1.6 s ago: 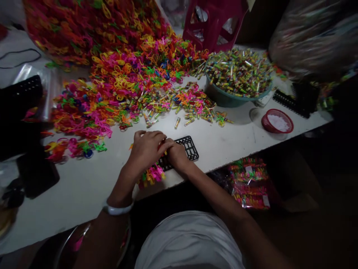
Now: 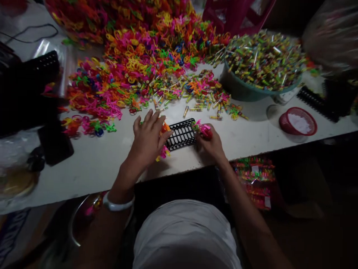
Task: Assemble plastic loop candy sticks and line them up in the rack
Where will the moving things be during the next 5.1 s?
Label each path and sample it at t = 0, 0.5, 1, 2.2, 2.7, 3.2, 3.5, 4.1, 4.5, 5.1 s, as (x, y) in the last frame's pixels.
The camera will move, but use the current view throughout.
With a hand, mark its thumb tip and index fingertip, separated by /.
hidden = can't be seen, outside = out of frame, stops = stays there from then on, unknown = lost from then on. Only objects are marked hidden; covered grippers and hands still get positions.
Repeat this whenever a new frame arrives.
pink and green loop candy stick: (203, 130) (175, 146) (170, 151) (160, 159) stops
green and yellow loop candy stick: hidden hidden hidden (220, 127) (179, 147) (174, 150) (171, 148) (167, 157) stops
pink and red loop candy stick: hidden hidden hidden hidden hidden hidden hidden hidden (220, 95) (190, 118)
left hand: (169, 129)/(166, 116) (164, 136)/(166, 119) (171, 141)/(170, 136) (174, 143)/(168, 124) (176, 152)/(172, 125) (178, 153)/(167, 140) (179, 151)/(168, 139) (171, 157)/(164, 141) (169, 133)/(166, 119) (165, 132)/(166, 125)
right hand: (194, 134)/(198, 130) (168, 150)/(165, 145) (167, 150)/(165, 146) (208, 128)/(210, 126) (172, 152)/(167, 146) (166, 154)/(166, 147) (166, 151)/(165, 148) (225, 108)/(224, 107) (215, 99)/(219, 101) (180, 129)/(180, 125)

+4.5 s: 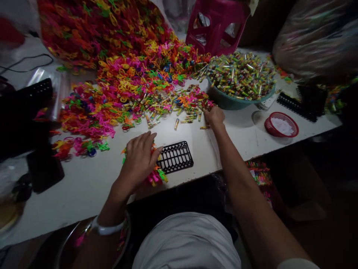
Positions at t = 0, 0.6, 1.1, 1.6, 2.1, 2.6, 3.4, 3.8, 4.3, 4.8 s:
pink and red loop candy stick: (208, 107) (180, 132) (161, 151) (155, 147) stops
orange and green loop candy stick: hidden hidden hidden hidden hidden (194, 115) (172, 165) (166, 171) stops
left hand: (161, 148)/(158, 134) (157, 147)/(158, 140) (160, 148)/(157, 134) (159, 144)/(156, 136) (159, 144)/(156, 135) (159, 144)/(157, 135) (161, 163)/(158, 141) (160, 166)/(164, 154) (163, 161)/(159, 157) (163, 160)/(159, 157)
right hand: (205, 111)/(208, 112) (172, 142)/(173, 138) (163, 149)/(161, 150) (186, 114)/(185, 112) (181, 111)/(185, 112) (197, 117)/(199, 118) (166, 169)/(165, 164) (165, 168)/(162, 165) (177, 137)/(174, 136) (180, 110)/(178, 109)

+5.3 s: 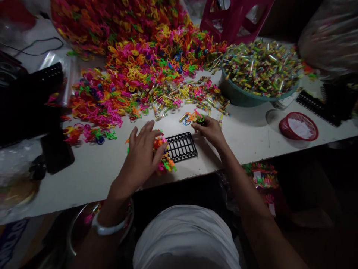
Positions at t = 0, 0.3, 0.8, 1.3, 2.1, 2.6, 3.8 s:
blue and orange loop candy stick: (194, 118) (184, 130) (178, 134) (171, 145) (170, 146) (170, 146) hidden
green loop candy stick: hidden hidden hidden hidden (194, 111) (193, 118) (177, 167)
left hand: (166, 145)/(163, 134) (168, 136)/(167, 126) (166, 137)/(167, 128) (171, 139)/(170, 125) (169, 139)/(170, 127) (170, 138)/(170, 127) (178, 151)/(177, 137)
right hand: (192, 124)/(195, 125) (186, 134)/(189, 134) (180, 137)/(177, 133) (173, 141)/(168, 139) (195, 110)/(191, 110) (191, 114)/(192, 118) (175, 160)/(171, 159)

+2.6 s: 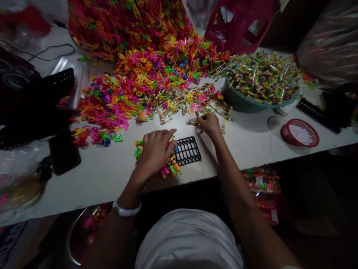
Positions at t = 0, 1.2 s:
green loop candy stick: (196, 123) (180, 170)
left hand: (176, 142)/(175, 131) (183, 154)/(182, 140)
right hand: (195, 119)/(196, 122) (178, 164)/(175, 162)

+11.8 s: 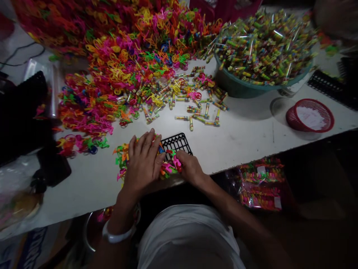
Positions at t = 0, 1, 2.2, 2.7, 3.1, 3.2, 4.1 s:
black plastic slotted rack: (161, 150) (161, 150) (161, 150) (161, 160) (161, 160) (161, 160) (158, 156)
bright pink loop candy stick: (176, 162) (171, 174) stops
pink, red and yellow loop candy stick: (195, 96) (194, 98) (190, 110) (175, 144) (175, 142) (171, 147) (163, 148)
left hand: (162, 153)/(162, 135) (169, 159)/(168, 144) (165, 143)/(166, 136) (164, 143)/(166, 136) (164, 143)/(165, 135) (165, 144)/(166, 133) (160, 140)/(163, 135)
right hand: (173, 162)/(171, 161) (195, 104)/(197, 101) (194, 115)/(196, 111) (173, 148)/(169, 145) (174, 150)/(166, 146) (174, 151)/(166, 147) (186, 93)/(186, 92)

